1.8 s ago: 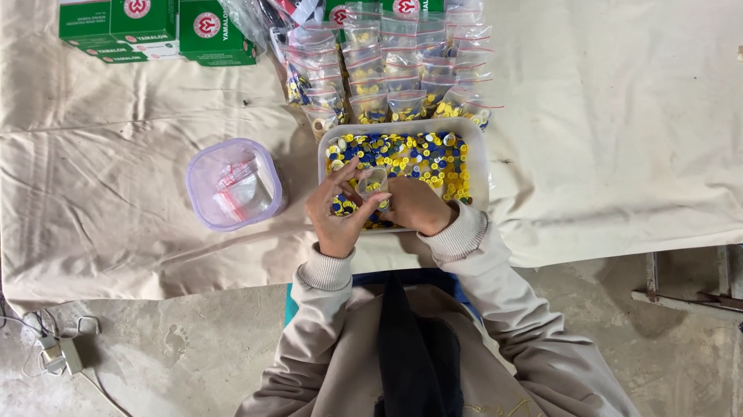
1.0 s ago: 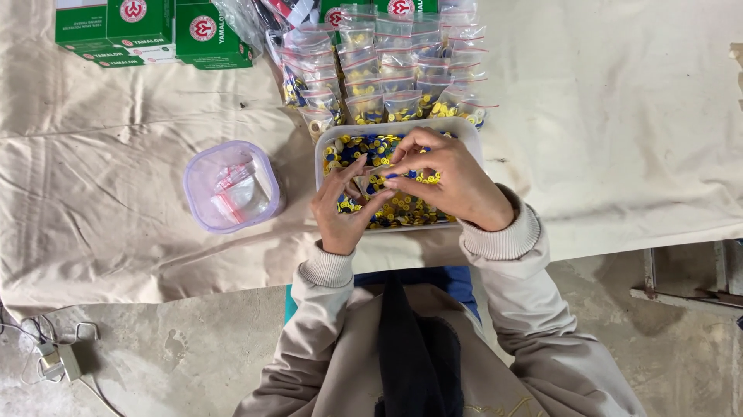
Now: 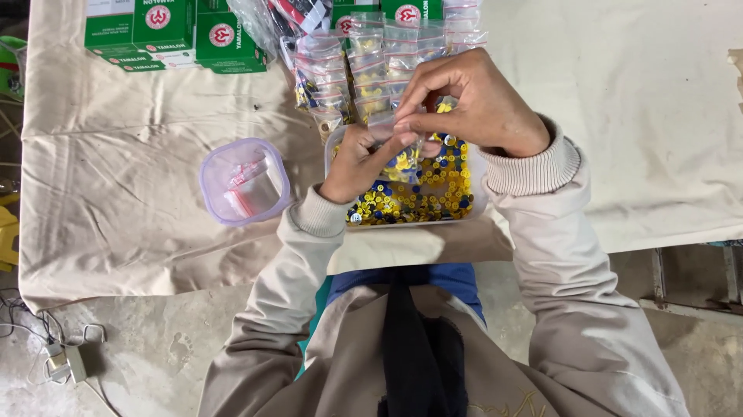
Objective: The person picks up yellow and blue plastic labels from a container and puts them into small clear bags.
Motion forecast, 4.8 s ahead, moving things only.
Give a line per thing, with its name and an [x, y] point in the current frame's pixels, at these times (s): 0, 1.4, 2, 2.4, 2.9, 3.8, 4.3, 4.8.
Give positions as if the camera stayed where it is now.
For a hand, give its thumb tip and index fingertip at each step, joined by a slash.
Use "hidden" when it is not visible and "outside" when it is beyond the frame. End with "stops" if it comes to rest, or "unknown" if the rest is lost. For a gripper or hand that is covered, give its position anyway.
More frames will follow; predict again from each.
small clear zip bag of buttons: [398, 151] [300, 97] [304, 97] [298, 89] stops
small clear zip bag with red seal: hidden hidden hidden hidden hidden [307, 136] [386, 148] [402, 148]
spare empty clear zip bag: hidden hidden hidden hidden hidden [269, 94] [363, 105] [352, 124]
left hand: [414, 138]/[430, 137] [294, 95]/[292, 78] [307, 112]/[294, 101] [232, 104]/[224, 107] [238, 182]/[230, 181] [296, 150]/[292, 155] [381, 171]/[356, 145] [361, 168]/[371, 158]
right hand: [394, 129]/[396, 119] [488, 148]/[484, 146] [487, 148]/[485, 148] [492, 154]/[490, 153] [490, 156]/[489, 155] [428, 166]/[426, 159] [402, 165]/[396, 175] [416, 160]/[421, 148]

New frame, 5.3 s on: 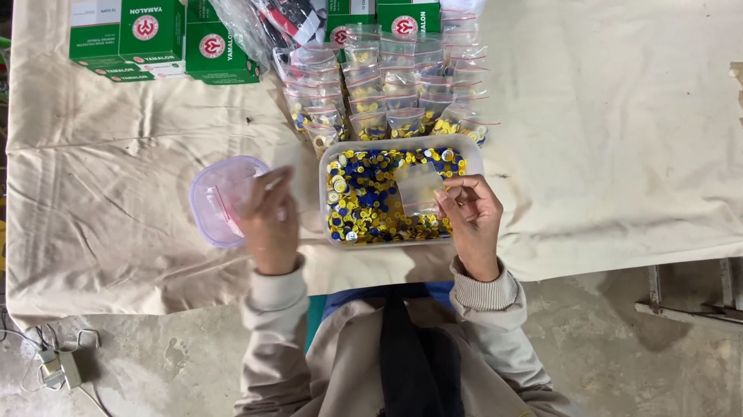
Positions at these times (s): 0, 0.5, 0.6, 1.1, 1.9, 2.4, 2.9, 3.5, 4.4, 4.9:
small clear zip bag with red seal: [421, 191] [417, 204] [418, 211] [414, 208] [403, 234] [396, 208] [412, 201] [401, 205] [390, 214] [338, 212]
spare empty clear zip bag: [290, 176] [242, 197] stops
left hand: [281, 193]/[294, 178] [263, 206]/[262, 203] [289, 198]/[288, 192] [404, 222]/[409, 219] [398, 231]/[392, 242] [403, 227]/[393, 239] [404, 227]/[389, 220] [361, 215]/[367, 217] [403, 226]/[397, 206] [361, 216]/[323, 191]
right hand: [440, 191]/[445, 184] [424, 201]/[431, 191] [420, 204]/[427, 193] [416, 205]/[425, 187] [413, 231]/[411, 231] [404, 222]/[415, 222] [431, 222]/[435, 221] [433, 217]/[434, 209] [393, 225]/[395, 213] [424, 227]/[428, 222]

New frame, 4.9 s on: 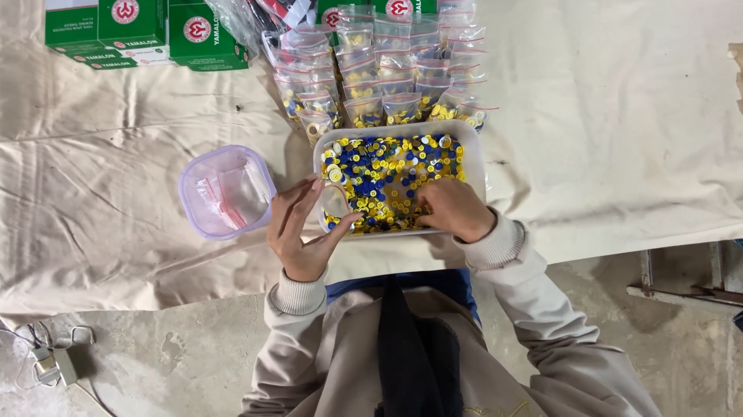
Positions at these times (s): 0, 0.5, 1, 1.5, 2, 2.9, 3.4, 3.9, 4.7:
small clear zip bag with red seal: [336, 203] [363, 203] [393, 201] [394, 205] [389, 200] [329, 200] [350, 226] [346, 202] [370, 198]
left hand: [359, 207]/[320, 180] [380, 214]/[349, 183] [406, 210]/[385, 179] [404, 207]/[393, 183] [405, 204]/[389, 178] [346, 207]/[316, 178] [329, 236]/[338, 188] [363, 218]/[334, 179] [384, 207]/[364, 180]
right hand: [422, 217]/[427, 211] [419, 197]/[416, 192] [401, 206]/[401, 190] [397, 206]/[399, 193] [391, 211]/[405, 184] [381, 215]/[379, 209] [366, 220]/[378, 219] [389, 202]/[386, 202] [382, 193]/[381, 182]

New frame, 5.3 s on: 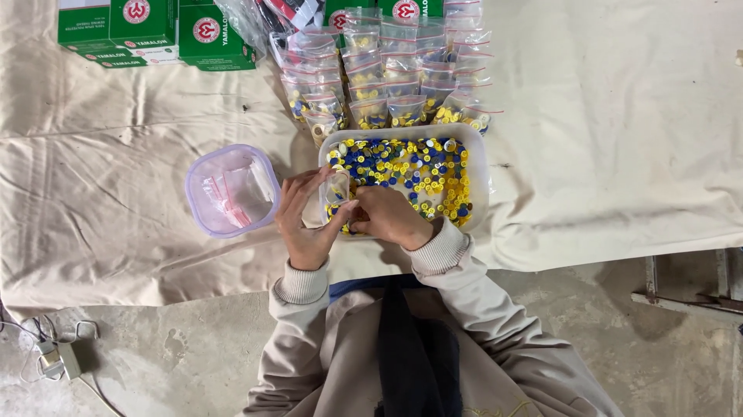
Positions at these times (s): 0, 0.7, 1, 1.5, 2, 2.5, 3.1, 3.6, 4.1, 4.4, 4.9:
small clear zip bag with red seal: [338, 189] [377, 199] [385, 199] [382, 197] [379, 195] [333, 184] [335, 186] [343, 188] [377, 195] stops
pinch of white and blue buttons: hidden [406, 191] [397, 194] [394, 191] [384, 193] hidden hidden hidden hidden hidden hidden
left hand: [357, 198]/[328, 168] [386, 208]/[370, 178] [396, 209]/[377, 177] [394, 205]/[376, 175] [396, 205]/[374, 175] [349, 192]/[324, 172] [352, 193]/[326, 170] [360, 197]/[335, 170] [393, 204]/[374, 177] stops
right hand: [350, 227]/[358, 215] [400, 195]/[402, 190] [392, 200]/[393, 193] [392, 196]/[395, 192] [389, 196]/[388, 185] [364, 209]/[367, 199] [355, 214]/[358, 210] [384, 189]/[384, 183] [384, 184]/[385, 173] stops

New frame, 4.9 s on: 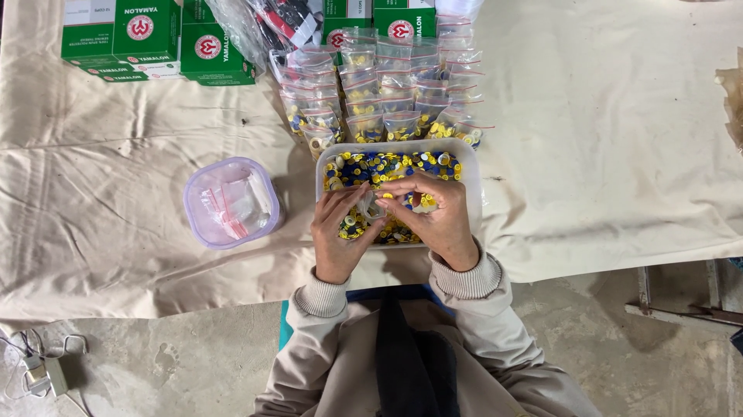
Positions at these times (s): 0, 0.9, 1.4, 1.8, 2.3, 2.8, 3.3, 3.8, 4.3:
small clear zip bag with red seal: [371, 206] [329, 197] [330, 198] [355, 205] [369, 208] [368, 207] [366, 208] [319, 197] [319, 199]
left hand: [384, 214]/[367, 187] [348, 206]/[319, 179] [349, 207]/[323, 181] [370, 214]/[349, 187] [382, 216]/[362, 191] [379, 216]/[361, 187] [378, 214]/[360, 189] [340, 207]/[307, 183] [340, 208]/[307, 182]
right hand: [381, 200]/[379, 183] [351, 234]/[351, 218] [357, 223]/[360, 221] [381, 198]/[378, 187] [378, 203]/[375, 191] [382, 207]/[370, 183] [364, 208]/[363, 184] [346, 208]/[341, 201] [343, 214]/[350, 215]

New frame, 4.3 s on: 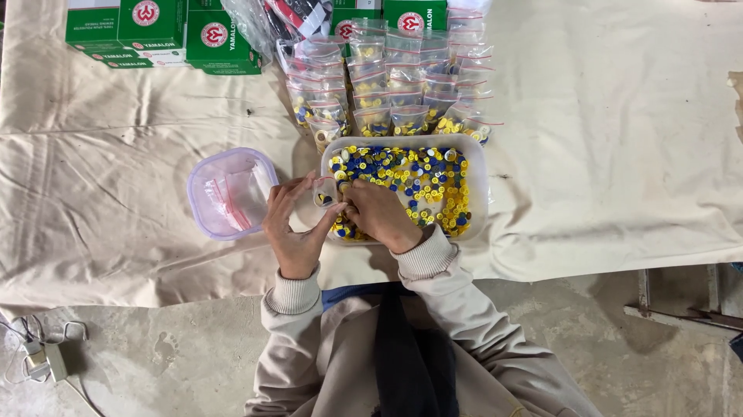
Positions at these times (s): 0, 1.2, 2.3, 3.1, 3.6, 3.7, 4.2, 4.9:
small clear zip bag with red seal: [325, 192] [370, 199] [326, 192] [366, 200] [374, 204] [374, 203] [371, 202] [336, 195]
left hand: [347, 202]/[314, 175] [381, 207]/[361, 180] [342, 199]/[316, 177] [379, 209]/[359, 180] [389, 211]/[372, 184] [389, 212]/[371, 183] [385, 209]/[371, 183] [350, 202]/[327, 178]
right hand: [348, 208]/[355, 210] [378, 202]/[375, 191] [372, 203]/[372, 189] [391, 193]/[390, 182] [381, 197]/[383, 184] [381, 199]/[383, 188] [379, 195]/[379, 181] [372, 208]/[372, 202]

